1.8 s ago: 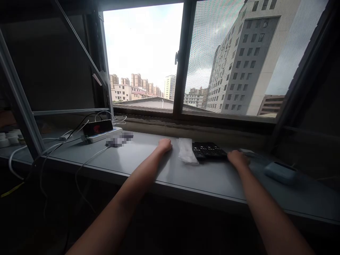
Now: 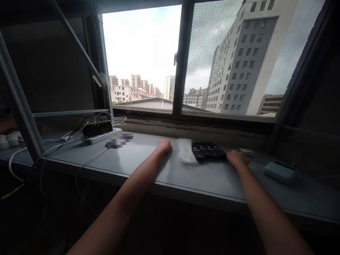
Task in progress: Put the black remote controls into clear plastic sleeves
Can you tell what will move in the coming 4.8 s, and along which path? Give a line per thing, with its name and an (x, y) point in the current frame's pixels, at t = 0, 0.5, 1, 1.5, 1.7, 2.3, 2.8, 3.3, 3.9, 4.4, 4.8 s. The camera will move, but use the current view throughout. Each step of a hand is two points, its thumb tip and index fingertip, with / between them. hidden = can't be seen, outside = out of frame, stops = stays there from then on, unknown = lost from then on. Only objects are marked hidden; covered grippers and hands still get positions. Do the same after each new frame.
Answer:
clear plastic sleeve: (186, 150) (186, 150) (186, 150) (186, 150) (186, 150) (186, 150) (186, 150) (186, 150) (186, 150) (186, 150) (178, 143)
left hand: (169, 145)/(169, 147) (169, 145)/(168, 147) (170, 145)/(169, 146) (170, 146)/(169, 146) (170, 146)/(169, 146) (170, 146)/(169, 147) (170, 146)/(169, 147) (170, 146)/(169, 147) (180, 143)/(175, 150) (181, 146)/(179, 150) (172, 133)/(172, 137)
right hand: (231, 152)/(232, 156) (230, 153)/(231, 155) (230, 153)/(232, 155) (230, 152)/(232, 155) (230, 152)/(231, 155) (230, 153)/(231, 155) (230, 152)/(231, 155) (231, 153)/(231, 155) (230, 152)/(231, 155) (231, 151)/(231, 153) (187, 143)/(186, 139)

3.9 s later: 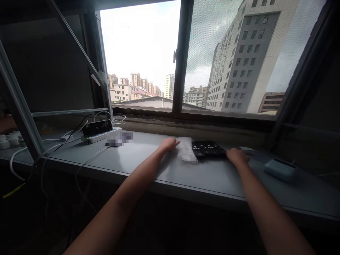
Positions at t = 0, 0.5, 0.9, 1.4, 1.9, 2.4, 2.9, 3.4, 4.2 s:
clear plastic sleeve: (185, 149) (186, 148) (178, 141) (174, 134) (184, 140) (188, 138) (178, 134) (172, 132) (170, 129)
left hand: (179, 142)/(175, 148) (181, 145)/(179, 148) (172, 132)/(172, 135) (169, 127)/(170, 134) (183, 138)/(182, 143) (184, 139)/(183, 143) (174, 125)/(183, 132) (168, 124)/(171, 127) (169, 122)/(173, 127)
right hand: (231, 150)/(231, 153) (231, 149)/(231, 151) (187, 142)/(186, 137) (178, 138)/(178, 140) (186, 138)/(187, 140) (192, 138)/(190, 133) (185, 136)/(182, 128) (184, 139)/(181, 130) (182, 141)/(178, 130)

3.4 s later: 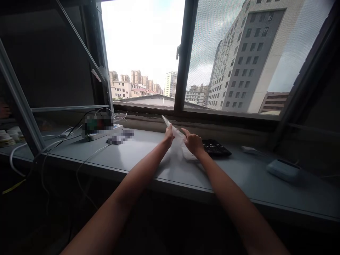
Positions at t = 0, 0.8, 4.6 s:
right hand: (186, 137)/(183, 128) (184, 140)/(180, 128) (177, 138)/(175, 135)

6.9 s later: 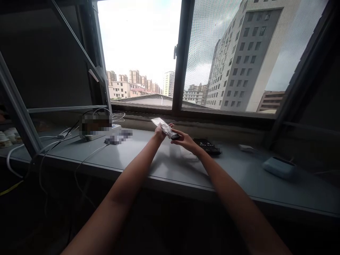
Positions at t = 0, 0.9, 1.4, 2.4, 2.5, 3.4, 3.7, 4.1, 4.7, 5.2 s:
clear plastic sleeve: (163, 127) (156, 129) (160, 128) (167, 127) (169, 128) (170, 125) (169, 122) (164, 121) stops
black remote control: (171, 132) (165, 133) (169, 132) (178, 131) (178, 133) (190, 129) (197, 130) (195, 125) stops
left hand: (160, 123)/(169, 121) (151, 125)/(160, 123) unknown
right hand: (171, 142)/(170, 129) (177, 136)/(173, 138) (177, 132)/(177, 131) (176, 135)/(182, 133) (174, 139)/(180, 134) (187, 129)/(187, 130) (204, 128)/(195, 127) (191, 124)/(194, 126) unknown

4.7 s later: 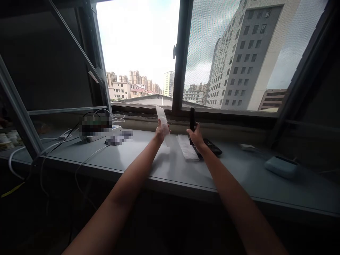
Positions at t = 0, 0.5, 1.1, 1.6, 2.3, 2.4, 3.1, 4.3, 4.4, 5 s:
clear plastic sleeve: (163, 122) (163, 122) (162, 123) (155, 126) (148, 130) (148, 130) (159, 124) (168, 131) (166, 132) (175, 131)
black remote control: (196, 125) (196, 125) (199, 124) (187, 127) (173, 141) (173, 140) (170, 136) (170, 134) (169, 136) (175, 134)
left hand: (159, 117)/(167, 121) (158, 118)/(167, 122) (158, 118)/(167, 122) (149, 123)/(159, 122) unknown

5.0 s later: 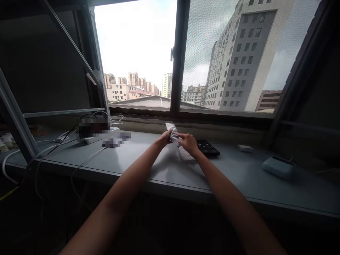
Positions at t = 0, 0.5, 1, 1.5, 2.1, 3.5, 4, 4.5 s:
clear plastic sleeve: (173, 133) (175, 139) (154, 137) (153, 140) (152, 141) (152, 144) stops
black remote control: (173, 135) (175, 139) (155, 139) (153, 141) (152, 142) stops
clear plastic sleeve: (186, 153) (186, 153) (186, 153) (186, 153) (180, 146) (183, 145) (184, 144) (186, 143)
left hand: (173, 130)/(177, 132) (175, 134)/(176, 135) (153, 134)/(149, 131) (156, 137)/(152, 124) (167, 143)/(164, 142) (185, 137)/(184, 139) stops
right hand: (179, 141)/(174, 134) (178, 140)/(175, 137) (175, 145)/(172, 145) (182, 168)/(170, 147) (181, 160)/(173, 149) (186, 135)/(184, 135) (187, 135)/(186, 133) (187, 136)/(188, 132)

